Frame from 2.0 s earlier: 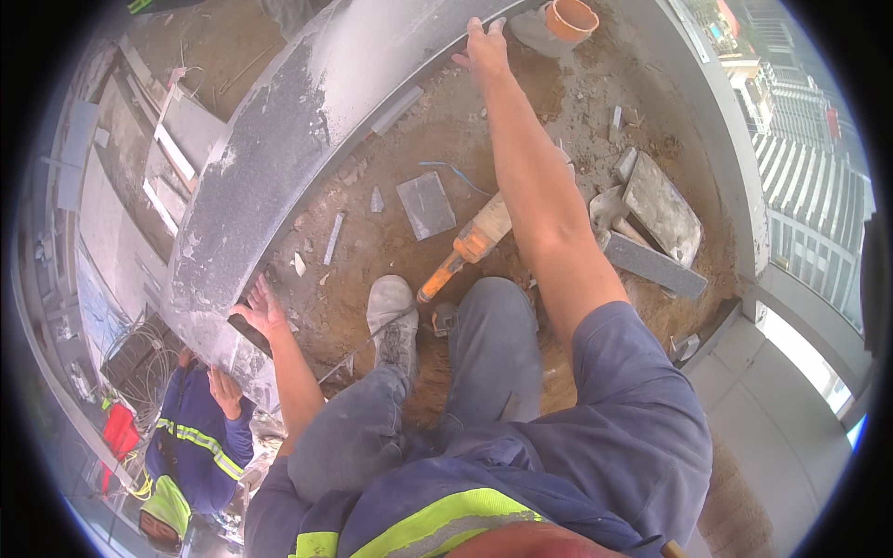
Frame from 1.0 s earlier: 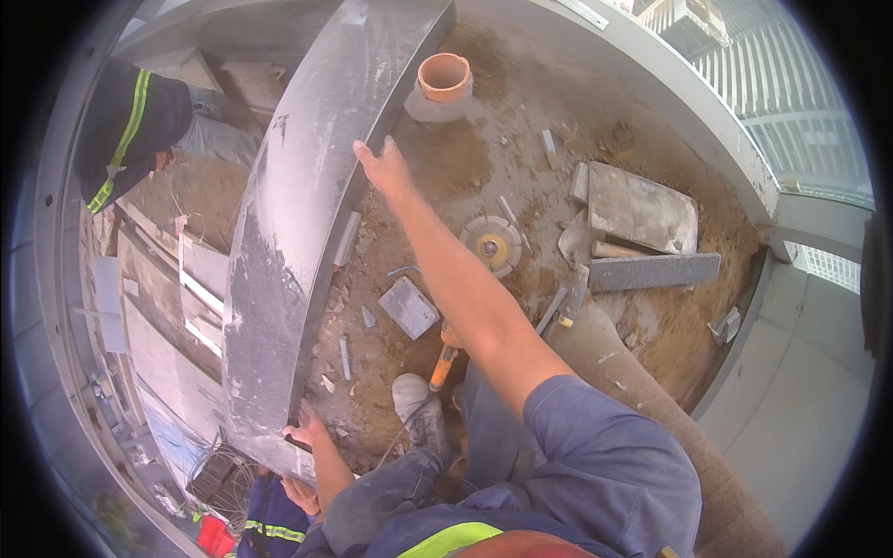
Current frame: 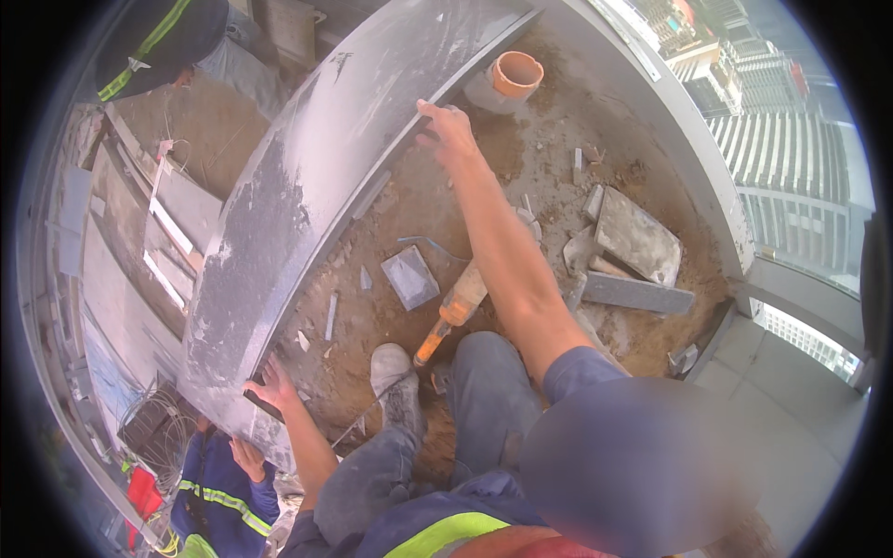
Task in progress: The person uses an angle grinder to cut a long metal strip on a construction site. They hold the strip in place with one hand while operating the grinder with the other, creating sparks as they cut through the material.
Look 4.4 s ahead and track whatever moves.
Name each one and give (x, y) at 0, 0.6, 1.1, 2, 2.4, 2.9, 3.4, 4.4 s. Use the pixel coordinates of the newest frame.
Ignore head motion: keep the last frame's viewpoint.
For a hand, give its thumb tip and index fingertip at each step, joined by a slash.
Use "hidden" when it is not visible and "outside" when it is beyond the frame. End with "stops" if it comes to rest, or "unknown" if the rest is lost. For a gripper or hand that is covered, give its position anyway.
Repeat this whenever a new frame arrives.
long gray stone strip: (370, 176) (404, 181) (447, 273) (366, 335) (364, 344) (359, 384) (370, 381) (338, 385)
orange angle grinder: (467, 290) (467, 290) (467, 290) (467, 290) (467, 290) (467, 290) (467, 290) (472, 355)
black power cord: (357, 420) (357, 420) (357, 420) (357, 420) (357, 420) (323, 447) (386, 400) (382, 460)
left hand: (241, 382)/(256, 358) (247, 378)/(256, 363) (273, 412)/(279, 401) (295, 494)/(302, 491) (309, 502)/(343, 513) (311, 460)/(310, 464) (383, 342)/(381, 338) (359, 332)/(342, 323)
right hand: (418, 105)/(437, 109) (464, 107)/(462, 102) (575, 135)/(564, 130) (348, 319)/(390, 284) (345, 344)/(392, 319) (345, 350)/(390, 332) (400, 355)/(415, 345) (438, 361)/(447, 359)

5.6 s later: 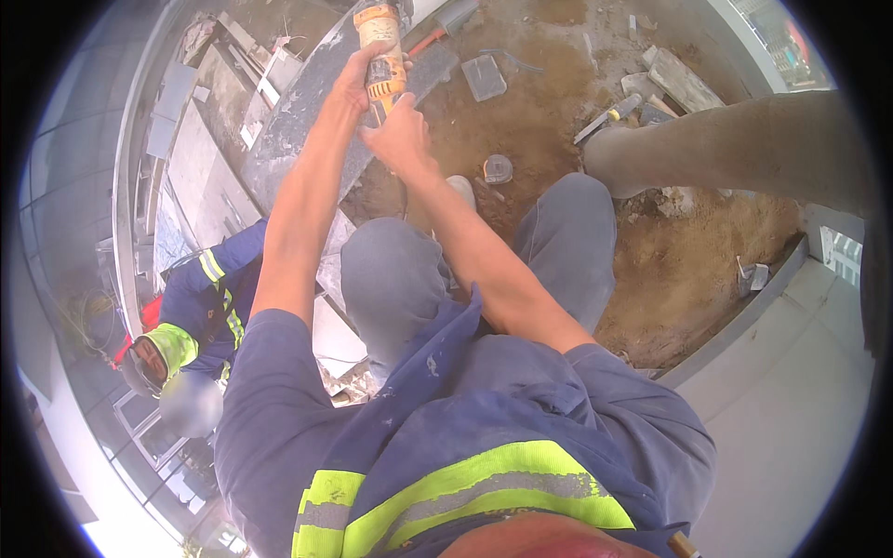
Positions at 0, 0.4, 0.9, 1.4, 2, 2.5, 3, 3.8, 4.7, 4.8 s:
orange angle grinder: (382, 53) (408, 97) (419, 92) (421, 92) (421, 84) (416, 90) (422, 81) (418, 86) stops
left hand: (388, 47)/(401, 55) (418, 77)/(422, 84) (426, 56)/(432, 62) (430, 66)/(433, 66) (435, 64)/(435, 68) (430, 74)/(431, 74) (436, 62)/(436, 69) (435, 68)/(434, 74) (431, 82)/(430, 84) (433, 79)/(432, 80)
right hand: (365, 132)/(401, 112) (387, 163)/(414, 150) (411, 154)/(434, 143) (409, 153)/(428, 144) (403, 143)/(425, 134) (393, 154)/(418, 144) (393, 136)/(414, 129) (386, 143)/(410, 135) (381, 153)/(408, 145) (382, 150)/(407, 143)

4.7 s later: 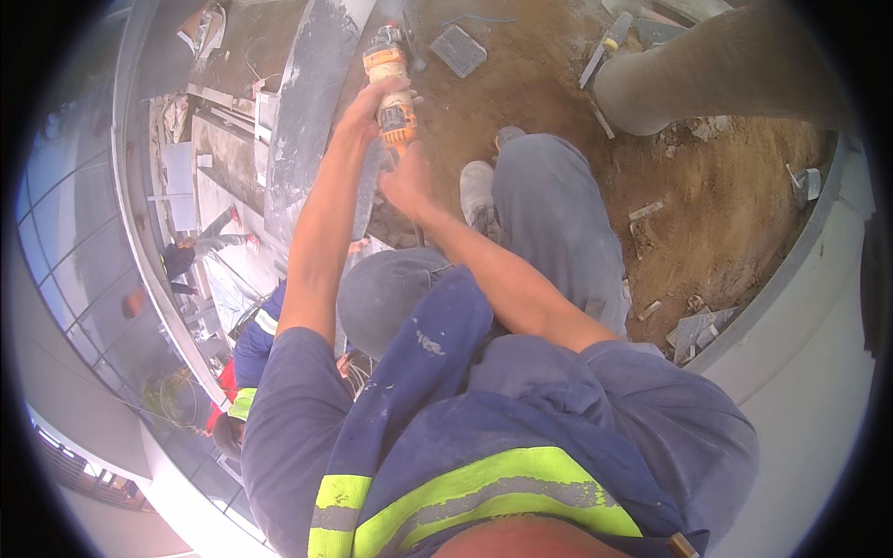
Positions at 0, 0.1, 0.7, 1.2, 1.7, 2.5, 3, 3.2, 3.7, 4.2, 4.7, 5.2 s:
orange angle grinder: (392, 95) (395, 92) (392, 96) (392, 91) (393, 87) (392, 88) (389, 93) (391, 91) (389, 93) (389, 101) (434, 82) (543, 21)
black power cord: (412, 230) (412, 230) (412, 230) (412, 230) (412, 230) (412, 230) (412, 230) (412, 230) (412, 230) (412, 230) (419, 211) (426, 190)
left hand: (404, 81)/(407, 80) (405, 76)/(406, 76) (402, 81)/(407, 82) (402, 76)/(407, 78) (404, 70)/(407, 73) (401, 72)/(404, 74) (401, 75)/(402, 75) (401, 74)/(402, 74) (402, 73)/(403, 74) (402, 84)/(404, 81) (440, 69)/(457, 68) (452, 198)/(451, 189)
right hand: (385, 172)/(410, 152) (385, 168)/(408, 150) (382, 172)/(407, 153) (388, 164)/(404, 150) (384, 156)/(403, 143) (384, 161)/(402, 146) (378, 167)/(399, 149) (378, 166)/(398, 149) (378, 163)/(399, 148) (375, 170)/(400, 156) (410, 116)/(418, 98) (509, 39)/(538, 41)

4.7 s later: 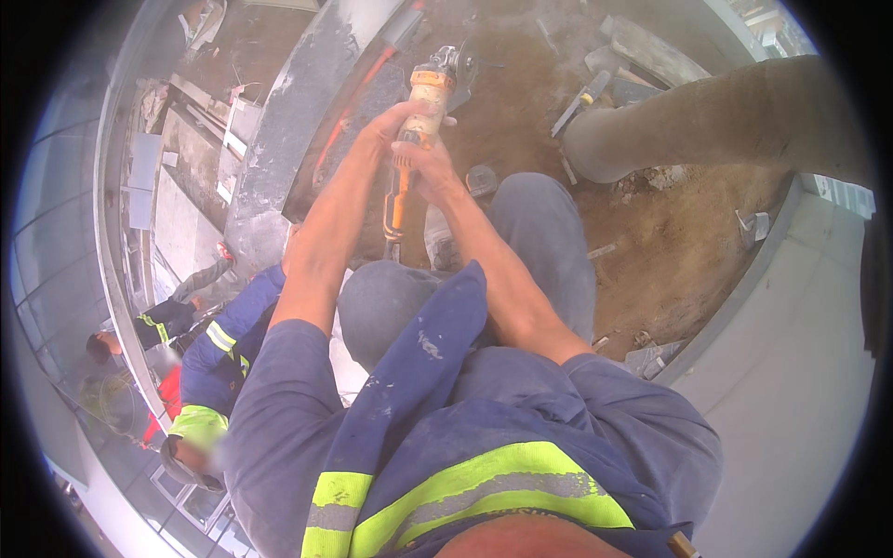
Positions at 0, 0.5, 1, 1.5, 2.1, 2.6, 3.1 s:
orange angle grinder: (423, 114) (528, 72) (539, 57) (520, 57) (549, 48) (539, 52) hidden
black power cord: (399, 232) (418, 211) (418, 226) (332, 299) (351, 266) (344, 267) (350, 260)
left hand: (430, 103)/(443, 105) (422, 227)/(419, 219) (424, 232)/(427, 226) (401, 253)/(394, 234) (330, 284)/(313, 274) (327, 278)/(307, 272) (306, 260)/(308, 259)
right hand: (398, 143)/(406, 127) (494, 84)/(519, 89) (515, 83)/(555, 84) (500, 82)/(539, 76) (510, 94)/(522, 87) (501, 97)/(509, 89) (470, 95)/(475, 86)

